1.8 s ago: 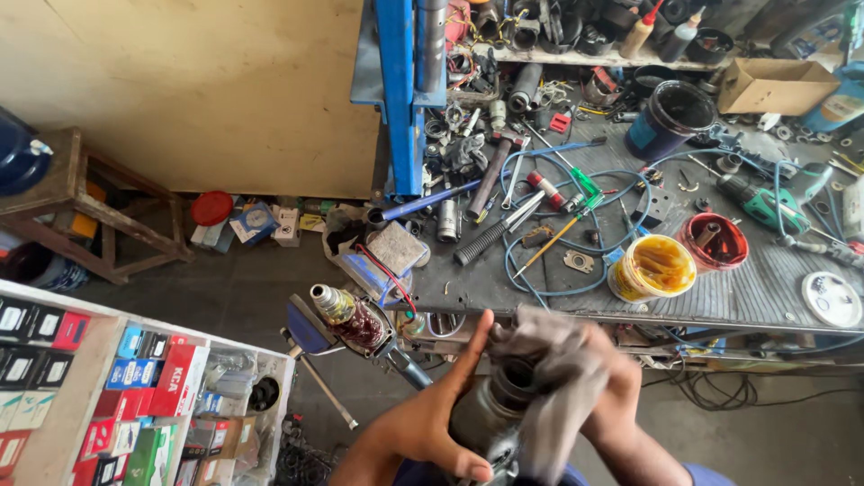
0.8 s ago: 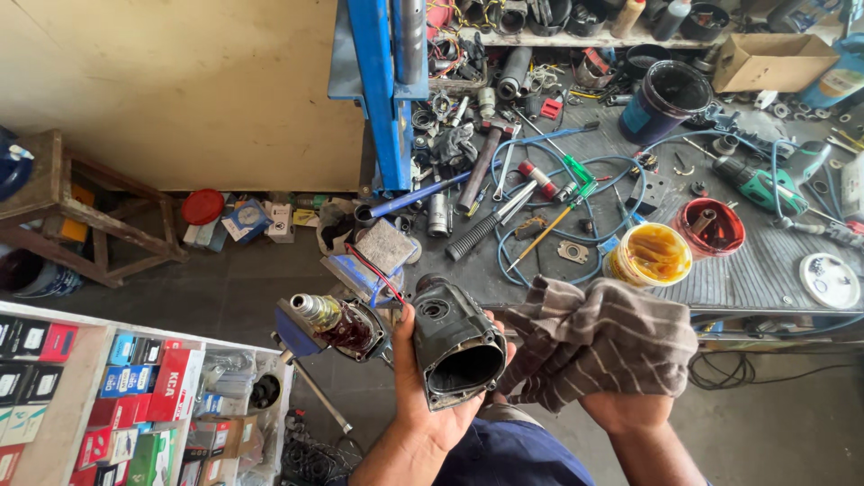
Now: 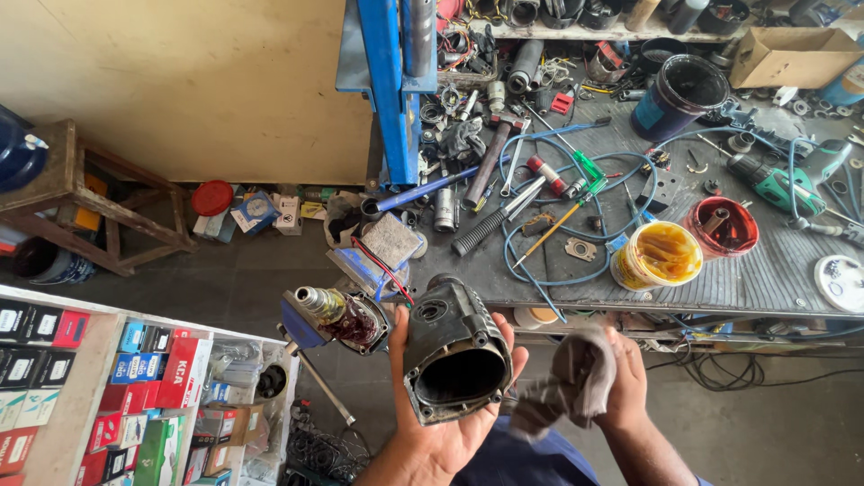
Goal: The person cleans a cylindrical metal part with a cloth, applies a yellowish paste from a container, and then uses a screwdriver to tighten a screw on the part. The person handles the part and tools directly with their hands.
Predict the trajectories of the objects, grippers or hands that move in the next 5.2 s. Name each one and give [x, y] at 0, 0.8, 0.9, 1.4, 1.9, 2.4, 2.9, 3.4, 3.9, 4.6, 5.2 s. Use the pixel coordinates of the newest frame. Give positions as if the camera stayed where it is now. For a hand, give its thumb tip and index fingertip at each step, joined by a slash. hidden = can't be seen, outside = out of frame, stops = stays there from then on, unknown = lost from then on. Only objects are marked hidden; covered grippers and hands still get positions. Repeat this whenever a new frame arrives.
dark gray metal gear housing: [455, 348] [507, 286] [517, 274] [535, 295] [498, 343] [413, 420] outside [176, 394] [271, 285] [300, 292] [307, 297]
gray striped cloth: [570, 382] [496, 168] stops
left hand: [393, 312]/[476, 313] [432, 270]/[513, 248] [443, 257]/[515, 230] [469, 316]/[502, 279] [432, 370]/[456, 338] [362, 432]/[411, 381] [283, 478]/[345, 428] [181, 448]/[113, 362] [330, 316]/[222, 248] [344, 316]/[257, 263] [350, 326]/[272, 271]
right hand: [614, 335]/[587, 333] [570, 306]/[581, 185] [558, 340]/[564, 206] [580, 323]/[549, 232] [550, 366]/[499, 278] [429, 461]/[392, 375] outside/[299, 464] [390, 400]/[395, 332] [450, 305]/[448, 260] [368, 277]/[354, 208] [294, 331]/[255, 265]

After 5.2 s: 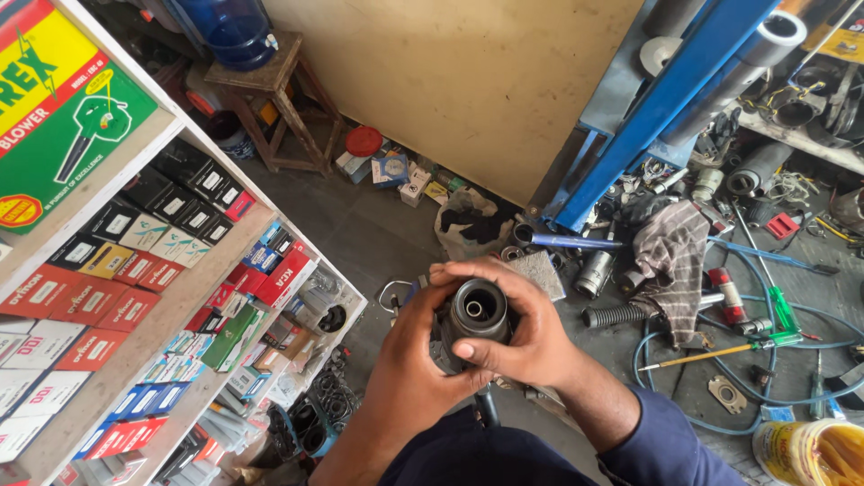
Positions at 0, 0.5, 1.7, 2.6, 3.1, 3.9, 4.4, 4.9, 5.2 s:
gray striped cloth: [671, 266] [671, 266] [671, 266] [671, 266] [671, 266] [671, 266] [674, 260] [690, 306] [532, 428]
left hand: [491, 367]/[454, 281] [482, 372]/[447, 291] [459, 364]/[442, 298] [463, 321]/[469, 314] [470, 327]/[465, 315] [463, 320]/[468, 307] [377, 375]/[363, 352] [468, 433]/[457, 426] [547, 446]/[560, 402]
right hand: [456, 354]/[446, 270] [448, 345]/[445, 292] [452, 352]/[449, 303] [454, 345]/[457, 306] [453, 348]/[452, 305] [451, 350]/[453, 314] [616, 260]/[644, 240] [778, 360]/[736, 331] [572, 412]/[546, 385]

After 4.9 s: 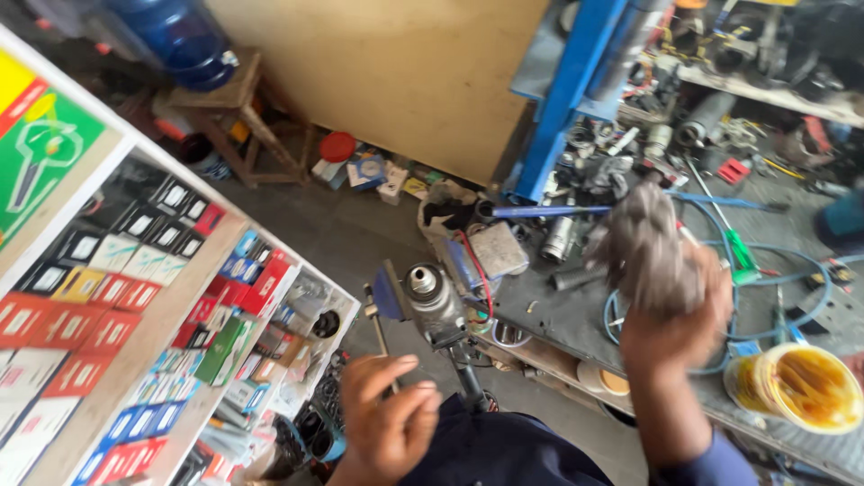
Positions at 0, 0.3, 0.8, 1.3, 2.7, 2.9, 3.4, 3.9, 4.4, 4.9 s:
gray striped cloth: [648, 254] [511, 393] [475, 401] [439, 295] [435, 363] [353, 328] [431, 299] [351, 304] [439, 456] [544, 459]
left hand: [434, 392]/[419, 385] [512, 395]/[517, 350] [471, 404]/[455, 361] [406, 311]/[435, 266] [411, 371]/[415, 354] [348, 326]/[346, 303] [389, 318]/[378, 286] [341, 304]/[342, 282] [422, 449]/[465, 471] outside/[482, 477]
right hand: [711, 283]/[675, 263] [537, 363]/[514, 343] [518, 375]/[461, 383] [423, 328]/[442, 273] [449, 334]/[462, 279] [466, 338]/[467, 293] [421, 331]/[429, 293] [420, 350]/[466, 306] [429, 467]/[454, 473] [611, 452]/[559, 405]

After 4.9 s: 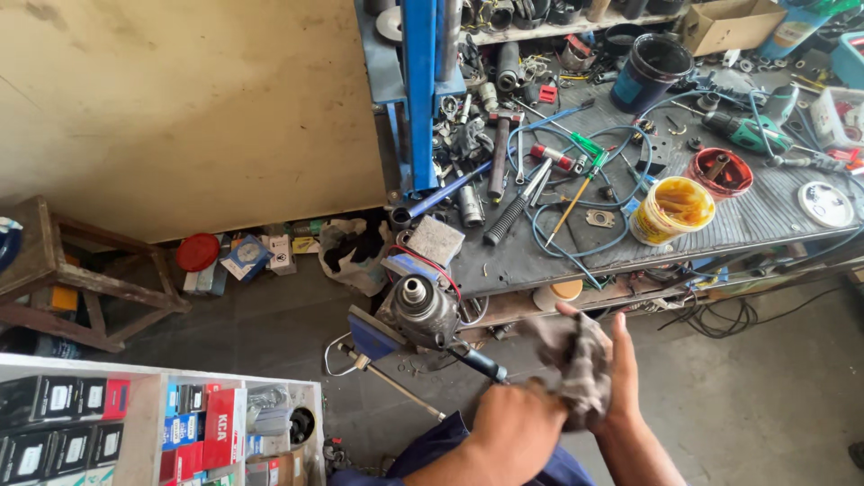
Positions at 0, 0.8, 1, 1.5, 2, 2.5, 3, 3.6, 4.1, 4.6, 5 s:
gray striped cloth: [574, 364] [640, 213] [615, 241] [563, 191] [537, 183] stops
green-handled screwdriver: [581, 142] [581, 142] [581, 142] [581, 142] [581, 142] [581, 142] [581, 142] [581, 142] [570, 128] [641, 133] [608, 315]
small metal screws: hidden hidden hidden hidden hidden [684, 87] [612, 141] hidden hidden hidden hidden
left hand: [548, 421]/[542, 415] [687, 246]/[673, 220] [681, 203]/[658, 185] [624, 161]/[599, 157] [646, 150]/[641, 144] [664, 106]/[655, 103] [610, 130]/[610, 136] [593, 151]/[586, 139] [626, 110]/[625, 114] [668, 108]/[690, 79] [636, 285]/[640, 249]
right hand: [614, 318]/[559, 315] [709, 189]/[639, 194] [696, 191]/[608, 214] [778, 137]/[735, 152] [696, 98]/[703, 102] [691, 95]/[687, 97] [732, 74]/[730, 78] [708, 98]/[720, 86] [714, 92]/[718, 89] [712, 101]/[713, 101] [693, 105]/[694, 90]

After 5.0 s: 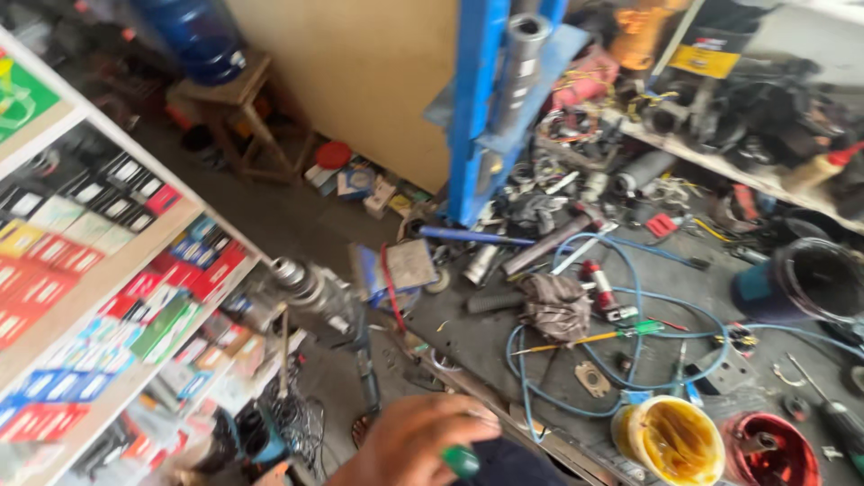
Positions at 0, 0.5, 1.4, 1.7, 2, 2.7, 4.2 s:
green-handled screwdriver: [459, 460] [241, 364] [302, 304] [304, 302] [302, 303] [289, 303] [179, 242]
small metal screws: hidden [374, 336] [333, 333] [333, 330] [333, 332] [336, 326] [344, 328]
left hand: [463, 452]/[477, 420] [246, 364]/[257, 346] [270, 302]/[276, 286] [273, 311]/[275, 290] [277, 311]/[281, 306] [276, 298]/[283, 281] [134, 246]/[107, 194]
right hand: [804, 363]/[823, 349] [374, 344]/[378, 336] [333, 346]/[334, 342] [330, 346]/[331, 339] [332, 349]/[332, 341] [337, 340]/[337, 334] [341, 343]/[345, 339]

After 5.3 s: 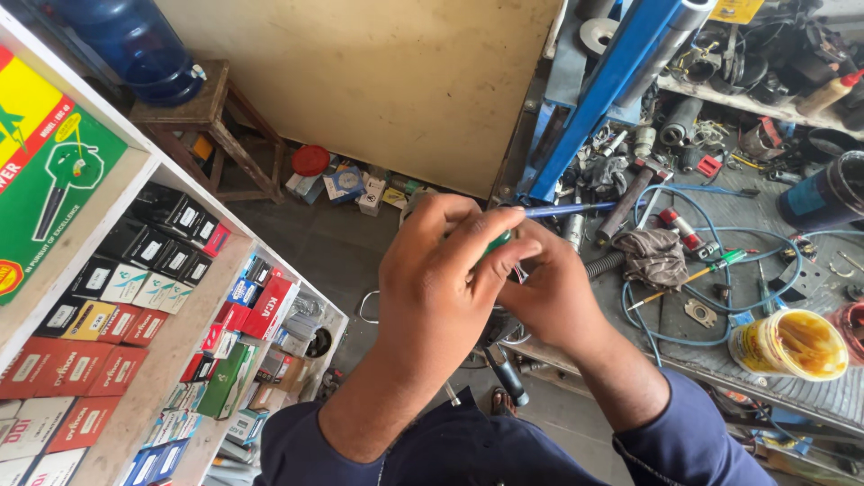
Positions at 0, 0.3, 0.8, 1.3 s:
left hand: [527, 244]/[515, 207] [512, 233]/[522, 225] [490, 210]/[499, 242] [502, 218]/[497, 250]
right hand: [486, 273]/[487, 239] [488, 273]/[479, 257] [537, 290]/[539, 256] [486, 351]/[514, 296]

